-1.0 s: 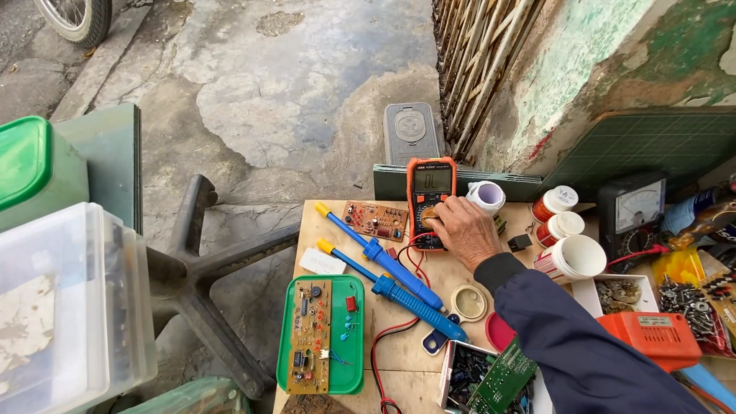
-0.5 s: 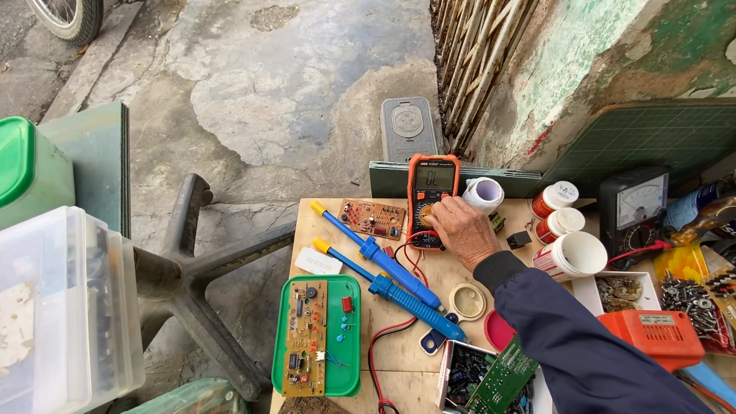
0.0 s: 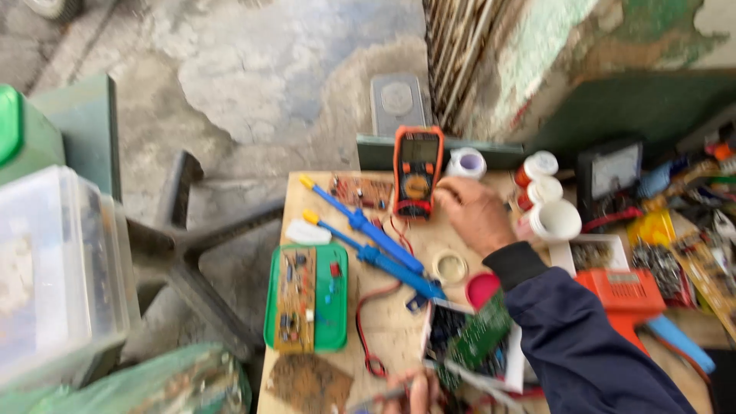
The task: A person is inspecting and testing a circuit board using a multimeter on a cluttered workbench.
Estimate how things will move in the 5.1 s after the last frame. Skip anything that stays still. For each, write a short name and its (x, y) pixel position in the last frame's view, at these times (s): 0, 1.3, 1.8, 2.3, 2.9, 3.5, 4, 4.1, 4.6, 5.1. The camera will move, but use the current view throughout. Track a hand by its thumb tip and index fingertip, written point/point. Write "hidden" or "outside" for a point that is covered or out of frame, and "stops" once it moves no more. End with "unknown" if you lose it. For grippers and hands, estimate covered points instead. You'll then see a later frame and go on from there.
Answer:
multimeter probe with red lead: (377, 399) (391, 387) stops
multimeter probe with black lead: (474, 381) outside outside outside outside outside stops
right hand: (439, 195)/(439, 190) (487, 396)/(468, 362) (465, 394)/(462, 386) (466, 394)/(462, 387) (466, 392)/(462, 387) (463, 386)/(461, 380) stops

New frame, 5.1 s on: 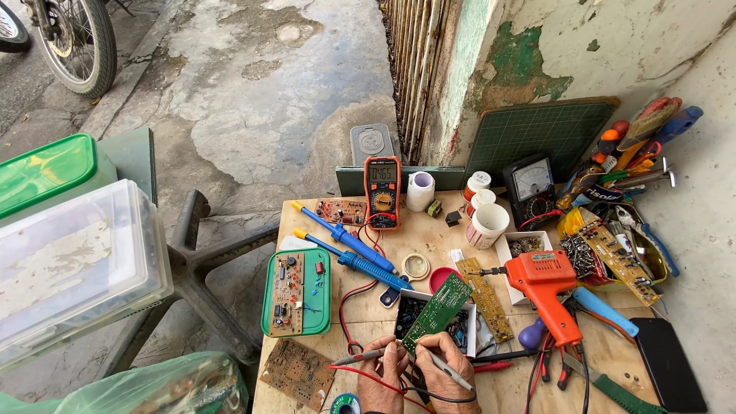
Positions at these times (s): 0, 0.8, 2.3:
multimeter probe with red lead: (361, 355) (362, 357) (357, 374)
multimeter probe with black lead: (449, 370) (448, 370) (410, 382)
left hand: (391, 345)/(394, 339) (391, 345)/(394, 339) (360, 360)/(359, 342)
right hand: (420, 350)/(419, 346) (419, 349)/(419, 346) (395, 378)/(379, 337)

